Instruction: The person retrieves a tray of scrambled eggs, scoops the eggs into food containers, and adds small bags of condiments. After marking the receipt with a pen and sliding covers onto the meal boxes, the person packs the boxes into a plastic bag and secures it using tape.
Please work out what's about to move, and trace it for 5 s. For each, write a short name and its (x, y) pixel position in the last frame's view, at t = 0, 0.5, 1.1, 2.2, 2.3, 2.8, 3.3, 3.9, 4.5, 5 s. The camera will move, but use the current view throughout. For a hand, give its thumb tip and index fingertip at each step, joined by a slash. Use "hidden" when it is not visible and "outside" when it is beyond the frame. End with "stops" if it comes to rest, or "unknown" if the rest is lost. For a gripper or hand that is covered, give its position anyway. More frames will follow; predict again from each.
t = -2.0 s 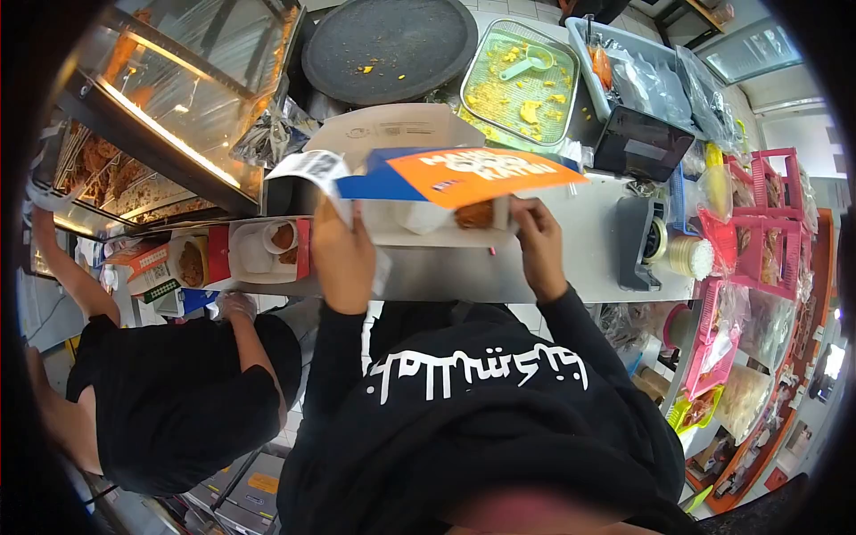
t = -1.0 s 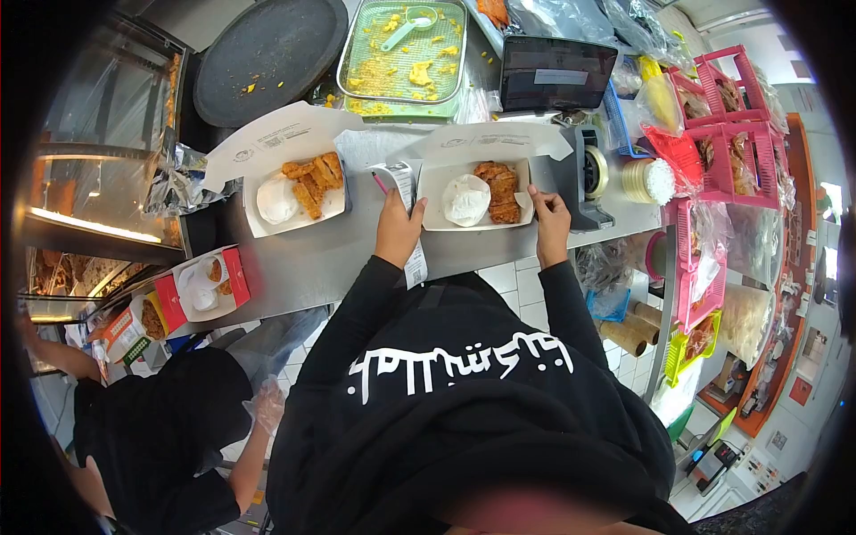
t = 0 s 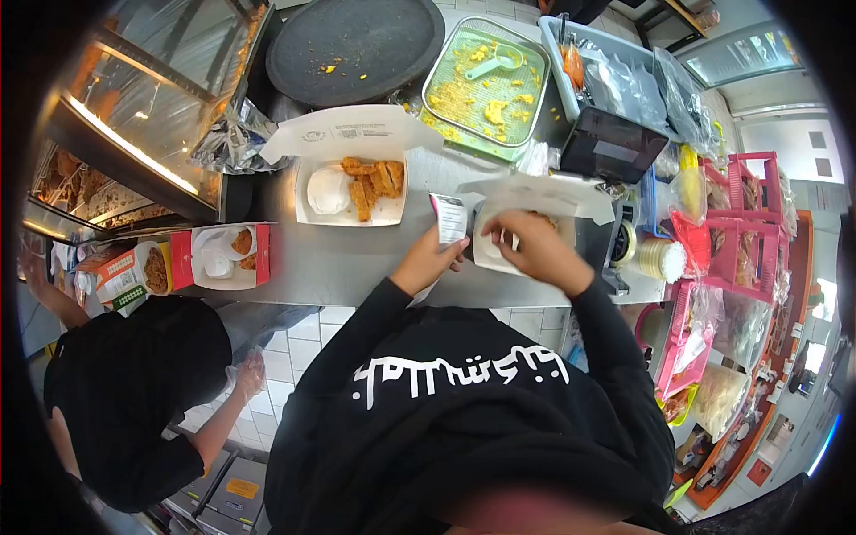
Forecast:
long paper receipt: (449, 230) (269, 143) (296, 108) (285, 127) (289, 127) (278, 143) (271, 182) (273, 361) (318, 525) outside
mint green scoop: (498, 62) (489, 56) (393, 50) (355, 46) (355, 46) (355, 46) (355, 46) (355, 46) hidden hidden
green tray with wire mesh basket: (486, 84) (486, 84) (486, 84) (495, 91) (495, 90) (501, 86) (504, 101) (527, 6) (246, 397) (202, 486)
left hand: (464, 245)/(462, 230) (207, 107)/(287, 66) (243, 68)/(325, 42) (237, 96)/(314, 75) (242, 93)/(318, 74) (234, 110)/(304, 89) (219, 151)/(288, 122) (190, 363)/(250, 277) outside/(296, 514) outside
right hand: (504, 246)/(492, 236) (478, 70)/(474, 67) (431, 18)/(429, 31) (535, 137)/(535, 142) (535, 133)/(533, 138) (541, 127)/(535, 127) (550, 151)/(544, 144) (625, 82)/(604, 75) (262, 415)/(266, 405) (192, 492)/(198, 486)

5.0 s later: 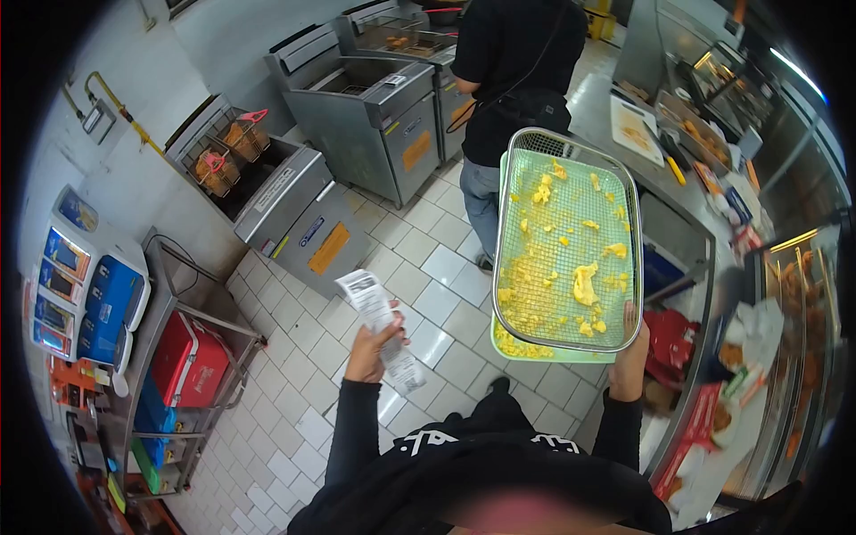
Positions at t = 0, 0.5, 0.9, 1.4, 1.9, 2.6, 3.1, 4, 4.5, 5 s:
long paper receipt: (383, 329) (361, 195) (452, 80) (500, 78) (511, 132) hidden hidden hidden hidden hidden
green tray with wire mesh basket: (567, 246) (557, 101) (575, 60) (577, 68) (576, 65) (590, 55) (570, 42) (543, 25) (534, 8) outside
left hand: (402, 322)/(398, 307) (378, 189)/(371, 193) (461, 77)/(461, 82) (506, 80)/(505, 82) (510, 141)/(505, 137) (462, 150)/(460, 153) (462, 140)/(458, 145) (484, 38)/(481, 42) (492, 45)/(488, 50) (501, 40)/(499, 45)
right hand: (630, 308)/(613, 305) (608, 125)/(600, 129) (608, 81)/(603, 84) (603, 88)/(602, 95) (599, 83)/(601, 92) (606, 73)/(610, 79) (589, 55)/(590, 60) (555, 31)/(555, 33) (546, 10)/(545, 11) outside/(535, 1)

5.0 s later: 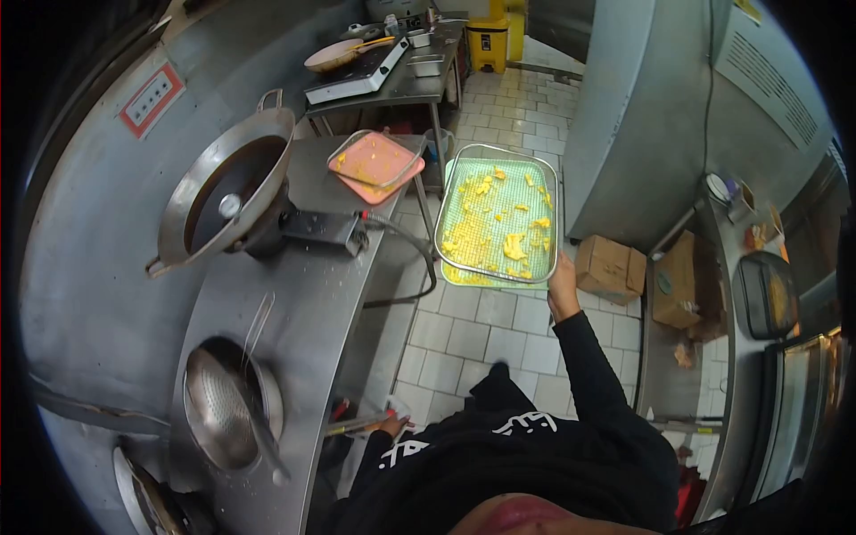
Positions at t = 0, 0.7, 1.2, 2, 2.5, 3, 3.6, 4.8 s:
long paper receipt: hidden hidden hidden (570, 224) (735, 244) (758, 233) (772, 221) (754, 227)
green tray with wire mesh basket: (498, 217) (436, 97) (425, 81) (425, 81) hidden hidden hidden hidden
black mesh food cover: (768, 294) (768, 294) (768, 294) (768, 294) (768, 294) (781, 280) (789, 270) (769, 284)
full tray of scrambled eggs: hidden hidden hidden (773, 292) (773, 292) (773, 292) (772, 293) (741, 302)
clear plastic wrap: hidden hidden hidden hidden (772, 293) (772, 293) (771, 294) (739, 304)
left hand: (411, 417)/(405, 418) (444, 271)/(441, 282) (453, 270)/(450, 278) (576, 233)/(571, 232) (744, 245)/(740, 246) (766, 235)/(764, 240) (779, 224)/(779, 228) (757, 228)/(758, 236)
right hand: (555, 246)/(541, 245) (462, 98)/(460, 106) (452, 89)/(443, 100) (702, 274)/(698, 272) (761, 313)/(757, 321) (758, 303)/(757, 302) (758, 264)/(760, 265) (747, 327)/(750, 323)

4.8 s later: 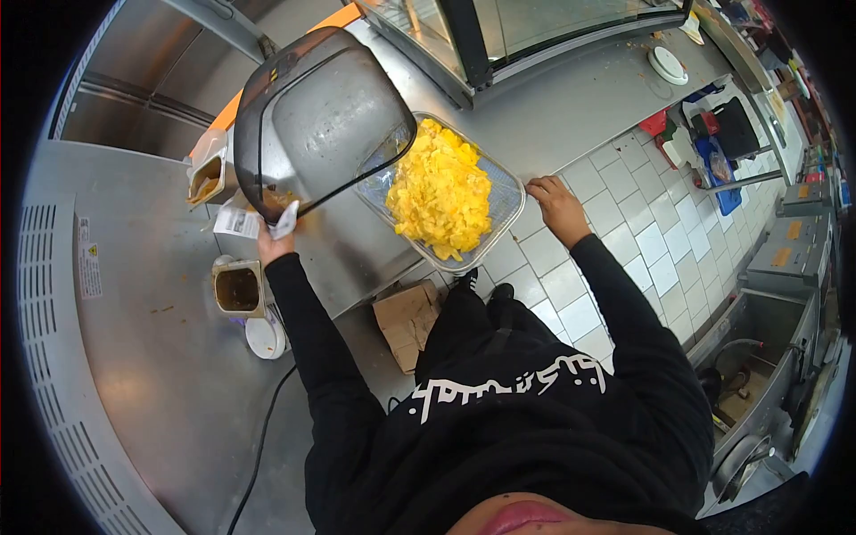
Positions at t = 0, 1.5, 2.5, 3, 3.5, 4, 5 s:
long paper receipt: (261, 223) (502, 309) (722, 187) (794, 191) (811, 170) (824, 162) hidden
black mesh food cover: (322, 123) (375, 144) (375, 144) hidden hidden hidden hidden
full tray of scrambled eggs: (440, 191) (528, 231) (740, 190) (804, 221) (818, 188) hidden hidden
clear plastic wrap: (444, 191) (530, 232) (740, 194) (803, 223) (818, 190) (830, 175) hidden
left hand: (257, 215)/(267, 202) (506, 270)/(512, 278) (737, 196)/(723, 195) (800, 205)/(791, 207) (815, 179)/(809, 179) (827, 168)/(823, 170) unknown
right hand: (543, 198)/(530, 190) (600, 221)/(590, 224) (753, 252)/(751, 242) (802, 270)/(800, 264) (822, 225)/(821, 221) (835, 200)/(834, 197) unknown

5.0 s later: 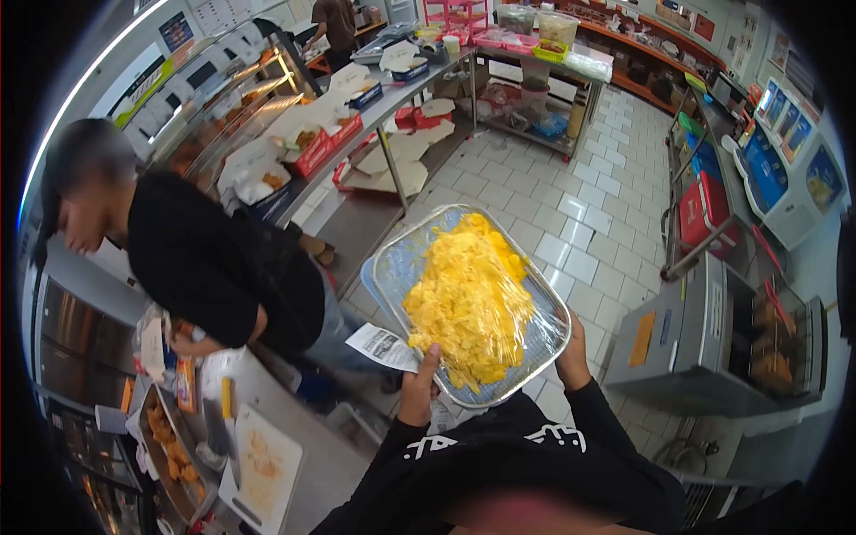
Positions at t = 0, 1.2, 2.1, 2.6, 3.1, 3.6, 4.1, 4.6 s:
long paper receipt: (399, 356) (352, 60) (342, 69) (350, 75) (354, 83) (344, 55) (358, 63) (365, 73)
full tray of scrambled eggs: (469, 304) (374, 63) (358, 67) (369, 75) stops
clear plastic wrap: (475, 304) (377, 41) (355, 50) (362, 58) (366, 64) (358, 48) (363, 55) (350, 65)
left hand: (435, 348)/(437, 348) (360, 53)/(361, 59) (345, 63)/(350, 68) (356, 68)/(360, 74) (359, 76)/(363, 82) (346, 50)/(346, 55) (362, 60)/(363, 64) (367, 70)/(367, 76)
right hand: (552, 318)/(549, 316) (410, 47)/(406, 50) (379, 53)/(375, 57) (391, 63)/(388, 67) (394, 67)/(390, 71) (388, 59)/(385, 60) (380, 62)/(382, 63) (351, 57)/(350, 63)

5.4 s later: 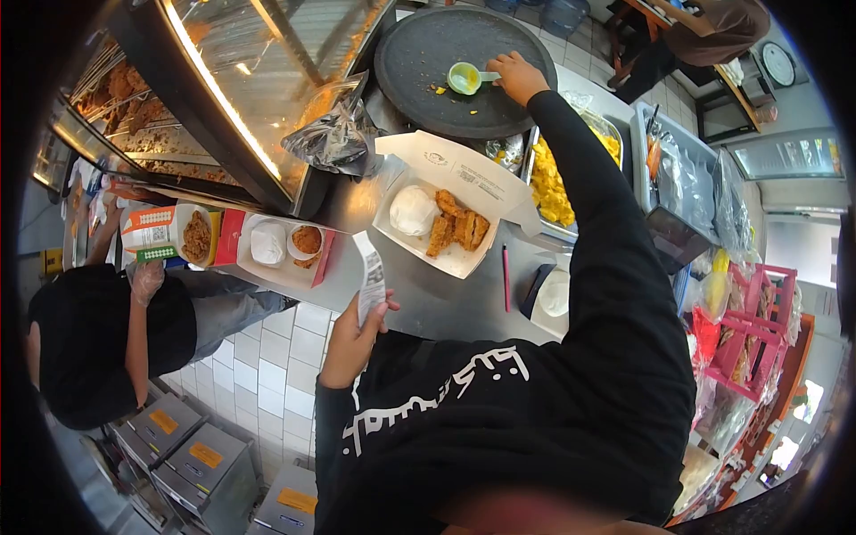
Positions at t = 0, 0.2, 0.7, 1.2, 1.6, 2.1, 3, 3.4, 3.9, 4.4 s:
long paper receipt: (370, 288) (389, 274) (437, 259) (397, 314) (410, 321) (412, 308) (415, 291) (403, 298) (401, 292) (414, 292)
meal box with rice and golden chicken strips: (436, 222) (436, 222) (436, 222) (436, 222) (436, 222) (436, 222) (432, 227) (418, 232) (420, 229) (425, 224)
mint green scoop: (471, 78) (514, 86) (558, 206) (548, 203) (550, 182) (549, 194) (481, 239) (587, 172) (545, 172) (564, 192)
left hand: (382, 306)/(387, 292) (397, 294)/(401, 284) (440, 247)/(467, 238) (392, 302)/(413, 284) (416, 313)/(426, 294) unknown
right hand: (498, 77)/(490, 70) (539, 107)/(535, 98) (574, 228)/(573, 226) (570, 211)/(565, 211) (567, 207)/(567, 204) (570, 207)/(560, 208) (504, 269)/(504, 268) (597, 191)/(597, 188) (551, 198)/(553, 198) (571, 201)/(563, 206)

